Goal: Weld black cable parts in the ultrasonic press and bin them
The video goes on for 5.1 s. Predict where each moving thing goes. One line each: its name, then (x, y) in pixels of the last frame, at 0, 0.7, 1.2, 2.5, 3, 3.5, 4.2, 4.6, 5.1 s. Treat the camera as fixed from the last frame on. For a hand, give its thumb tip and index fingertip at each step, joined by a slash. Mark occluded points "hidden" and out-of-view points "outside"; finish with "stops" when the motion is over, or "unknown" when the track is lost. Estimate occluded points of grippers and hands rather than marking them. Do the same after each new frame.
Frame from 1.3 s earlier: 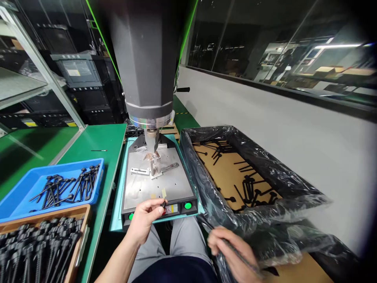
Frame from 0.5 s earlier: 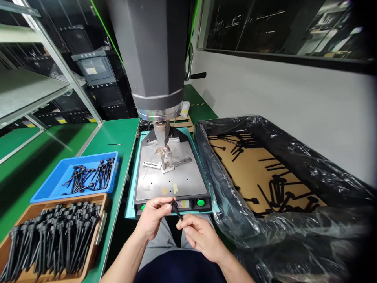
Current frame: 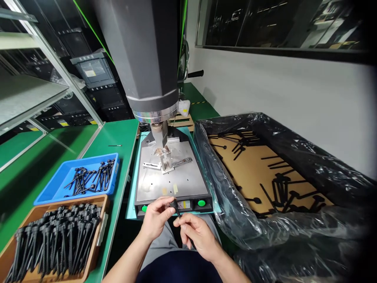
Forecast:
black cable part with head: (183, 225) (183, 201) (163, 179) (163, 164) stops
small black cap: (174, 204) (175, 185) hidden hidden hidden hidden (163, 151) stops
clear plastic film: (163, 153) (163, 153) (160, 154) (159, 152) (160, 150) (160, 138) (162, 142) (165, 137) (164, 144)
left hand: (174, 210)/(174, 200) (171, 185)/(165, 169) (153, 158)/(160, 158) (153, 153)/(156, 147) (153, 153)/(157, 148) (146, 139)/(154, 138) (147, 147)/(153, 146) unknown
right hand: (182, 223)/(180, 224) (174, 184)/(175, 184) (152, 168)/(154, 166) (161, 151)/(161, 148) (168, 151)/(167, 147) (171, 135)/(170, 136) (180, 135)/(180, 139) (186, 130)/(185, 132) (185, 143)/(185, 147)

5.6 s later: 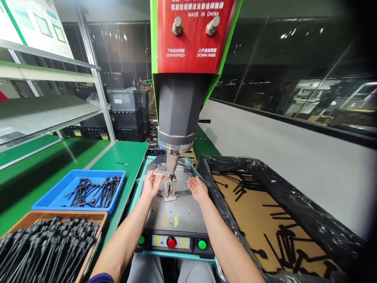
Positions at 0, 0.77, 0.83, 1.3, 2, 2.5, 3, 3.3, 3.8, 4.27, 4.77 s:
clear plastic film: (171, 172) (171, 172) (171, 173) (171, 182) (170, 181) (170, 182) (175, 183) stops
left hand: (154, 171)/(155, 172) (150, 173)/(148, 175) (150, 174)/(147, 176) (150, 185)/(147, 187) (151, 186)/(150, 186) (149, 190)/(148, 190) (134, 218)/(130, 213) (140, 234)/(134, 221) (140, 236)/(134, 221) (140, 234)/(134, 221) (159, 204)/(158, 200)
right hand: (196, 176)/(194, 178) (201, 174)/(198, 178) (201, 175)/(198, 179) (198, 184)/(197, 188) (195, 187)/(194, 190) (201, 192)/(195, 195) (208, 232)/(213, 228) (205, 246)/(212, 237) stops

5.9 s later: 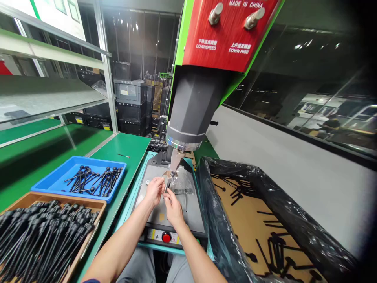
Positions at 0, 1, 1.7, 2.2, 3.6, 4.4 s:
black cable part with head: (168, 186) (172, 183) (181, 213) (174, 221) hidden hidden
small black cap: hidden (175, 175) (178, 205) (172, 214) hidden hidden
left hand: (165, 178)/(162, 180) (166, 174)/(162, 177) (160, 190)/(156, 194) (174, 220)/(173, 213) (49, 239)/(52, 231) (41, 243)/(40, 237)
right hand: (166, 197)/(166, 188) (175, 176)/(175, 173) (175, 207)/(177, 200) (170, 219)/(173, 207) (146, 256)/(142, 251) (145, 267)/(142, 265)

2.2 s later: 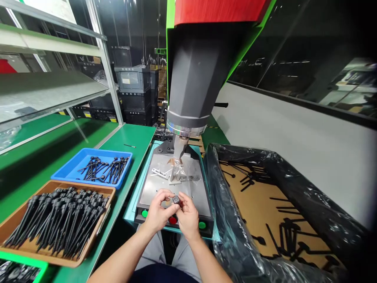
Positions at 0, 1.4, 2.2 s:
left hand: (177, 205)/(176, 199) (67, 219)/(69, 213) (63, 222)/(62, 217)
right hand: (174, 204)/(177, 193) (152, 235)/(150, 231) (152, 244)/(150, 242)

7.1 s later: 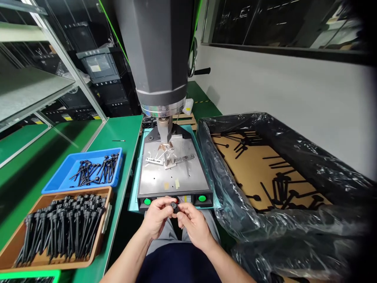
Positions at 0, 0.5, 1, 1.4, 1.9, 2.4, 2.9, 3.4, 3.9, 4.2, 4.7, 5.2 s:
clear plastic film: (168, 155) (168, 155) (168, 155) (168, 155) (168, 155) (168, 155) (167, 155) (161, 152) (158, 150) (155, 150) (160, 157) (162, 157)
black cable part with head: (180, 217) (181, 216) (181, 217) (182, 213) (181, 213) (180, 206) (170, 167) (170, 159) (165, 156) stops
small black cap: (173, 205) (175, 201) (177, 202) (178, 200) (175, 192) (173, 185) (172, 166) (171, 150) (169, 149) (168, 148) stops
left hand: (172, 208)/(174, 200) (173, 199)/(175, 196) (174, 199)/(178, 197) (174, 200)/(178, 195) (178, 201)/(183, 194) (170, 185)/(172, 179) (155, 157)/(157, 157) (152, 153)/(148, 151) (152, 150)/(148, 146) (152, 150)/(148, 147) (158, 159)/(151, 152) (161, 161)/(151, 153)
right hand: (178, 212)/(176, 210) (178, 208)/(177, 208) (180, 206)/(178, 209) (180, 205)/(178, 206) (178, 204)/(178, 199) (175, 186)/(172, 187) (167, 162)/(168, 159) (170, 153)/(170, 148) (164, 147)/(166, 143) (164, 147)/(164, 142) (175, 157)/(176, 150) (186, 151)/(180, 153)

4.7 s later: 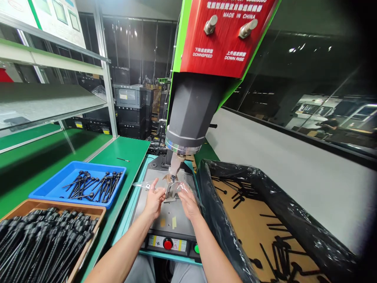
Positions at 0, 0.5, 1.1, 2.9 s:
left hand: (166, 188)/(158, 179) (168, 191)/(157, 180) (166, 194)/(160, 187) (163, 216)/(162, 209)
right hand: (181, 191)/(181, 183) (190, 187)/(184, 188) (190, 190)/(184, 193) unknown

